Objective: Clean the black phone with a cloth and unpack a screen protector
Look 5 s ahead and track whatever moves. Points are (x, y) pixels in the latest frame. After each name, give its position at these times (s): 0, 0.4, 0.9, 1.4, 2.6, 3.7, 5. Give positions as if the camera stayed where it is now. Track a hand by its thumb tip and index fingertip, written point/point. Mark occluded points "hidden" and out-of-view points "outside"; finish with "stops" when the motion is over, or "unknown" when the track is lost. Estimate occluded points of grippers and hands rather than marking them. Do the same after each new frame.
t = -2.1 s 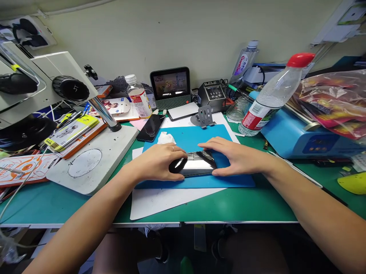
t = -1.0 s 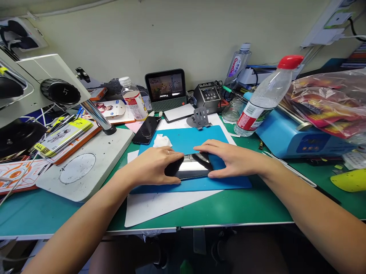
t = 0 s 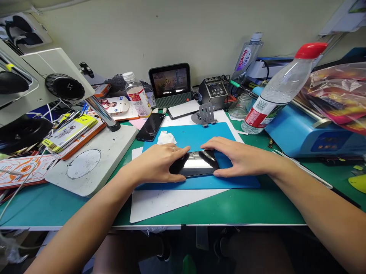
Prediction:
left hand: (183, 178)/(190, 149) (176, 154)/(181, 143) (186, 176)/(186, 158) (189, 182)/(184, 162) (181, 167)/(178, 151) (180, 178)/(176, 159) (177, 175)/(179, 157)
right hand: (216, 174)/(199, 149) (215, 173)/(199, 150) (215, 173)/(200, 151) (216, 174)/(200, 150) (221, 169)/(204, 146) (217, 171)/(204, 152) (214, 154)/(205, 152)

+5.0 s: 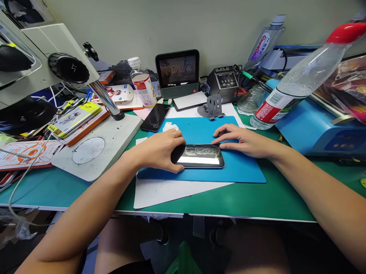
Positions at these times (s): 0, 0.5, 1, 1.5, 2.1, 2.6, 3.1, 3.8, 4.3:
white cleaning cloth: (170, 126) (170, 126) (174, 131) (171, 133) (173, 150) (201, 150) (229, 152) (215, 156) (200, 148)
left hand: (182, 167)/(184, 149) (183, 167)/(184, 150) (170, 132)/(171, 130) (167, 131)/(167, 133) (171, 156)/(173, 157) (194, 154)/(196, 158) (212, 150)/(214, 155) (200, 155)/(200, 158) (187, 148)/(187, 151)
right hand: (221, 148)/(211, 145) (222, 168)/(206, 142) (221, 143)/(211, 133) (225, 129)/(215, 126) stops

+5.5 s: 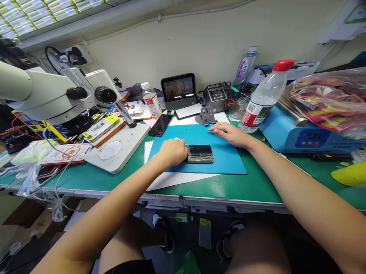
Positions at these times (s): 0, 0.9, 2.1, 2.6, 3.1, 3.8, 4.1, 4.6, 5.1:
white cleaning cloth: (178, 140) (177, 143) (186, 142) (197, 144) (195, 144) (193, 147) (192, 147) (180, 148) (204, 147)
left hand: (186, 146)/(182, 150) (183, 151)/(181, 153) (194, 151)/(191, 152) (191, 147)/(191, 149) (190, 147)/(190, 149) (188, 149)/(187, 150) (190, 147)/(189, 148) (181, 151)/(180, 152) (203, 164)/(204, 155)

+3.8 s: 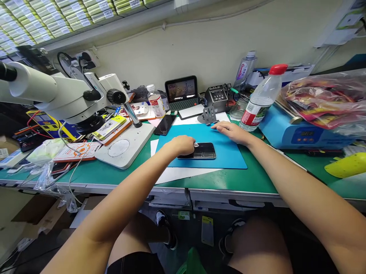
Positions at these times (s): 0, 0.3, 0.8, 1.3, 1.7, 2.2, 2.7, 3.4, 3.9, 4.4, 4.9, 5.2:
white cleaning cloth: (196, 145) (195, 145) (184, 146) (207, 144) (186, 149) (184, 149) (204, 151) (185, 145) (210, 141) (184, 139) (190, 137) (190, 148)
left hand: (191, 147)/(191, 148) (193, 145)/(192, 146) (185, 149)/(184, 150) (206, 159)/(207, 152) (177, 161)/(186, 155) (175, 159)/(185, 155) (196, 160)/(203, 157) (178, 152)/(185, 149) (205, 149)/(207, 148) (179, 136)/(180, 140) (188, 140)/(187, 142) (186, 141)/(186, 143)
right hand: (215, 128)/(210, 130) (211, 132)/(210, 133) (210, 132)/(211, 131) (213, 131)/(212, 130) (212, 132)/(208, 129) (212, 129)/(208, 127) (212, 129)/(209, 128) (213, 127)/(210, 127) (214, 127)/(212, 127) (193, 129)/(196, 135) (192, 142)/(192, 143) (196, 144)/(194, 149)

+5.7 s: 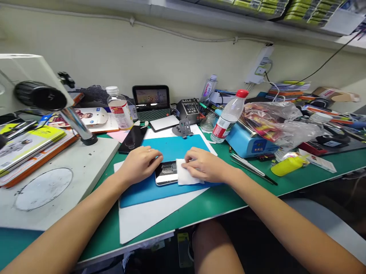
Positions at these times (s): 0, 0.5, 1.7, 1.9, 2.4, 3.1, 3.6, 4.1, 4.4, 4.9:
white cleaning cloth: (187, 173) (175, 170) (188, 172) (177, 177) (181, 169) (185, 167) (181, 164) (174, 162) stops
left hand: (162, 157)/(161, 160) (158, 157)/(158, 160) (170, 166)/(168, 169) (174, 171)/(168, 171) (155, 153)/(158, 157) (166, 186)/(162, 164) (165, 184)/(161, 166) (172, 166)/(169, 148) (167, 158)/(168, 158) (163, 158)/(178, 153)
right hand: (187, 167)/(186, 171) (175, 166)/(173, 168) (180, 169)/(177, 172) (179, 172)/(171, 170) (182, 165)/(175, 165) (182, 169)/(175, 165) (183, 159)/(177, 152) (179, 156)/(177, 159) (179, 156)/(176, 158) (177, 165)/(170, 157)

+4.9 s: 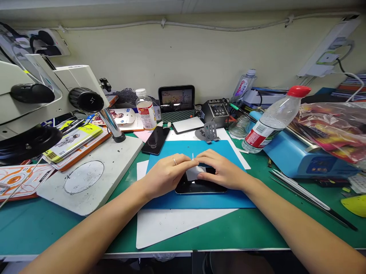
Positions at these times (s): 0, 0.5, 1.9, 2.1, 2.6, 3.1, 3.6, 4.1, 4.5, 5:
white cleaning cloth: (194, 172) (198, 174) (206, 190) (223, 190) (180, 186) (211, 176) (190, 190) (219, 179) (185, 184) (194, 180)
left hand: (184, 167)/(201, 163) (189, 174)/(201, 155) (213, 233)/(220, 190) (227, 233)/(233, 191) (169, 219)/(188, 187) (209, 204)/(218, 175) (191, 225)/(202, 191) (231, 212)/(226, 177) (197, 218)/(198, 179) (209, 207)/(204, 178)
right hand: (198, 175)/(192, 165) (205, 167)/(198, 165) (216, 143)/(207, 145) (216, 142)/(207, 144) (214, 142)/(205, 145) (214, 143)/(205, 146) (215, 143)/(206, 146) (215, 143)/(205, 146) (213, 144)/(204, 148) (211, 146)/(205, 145)

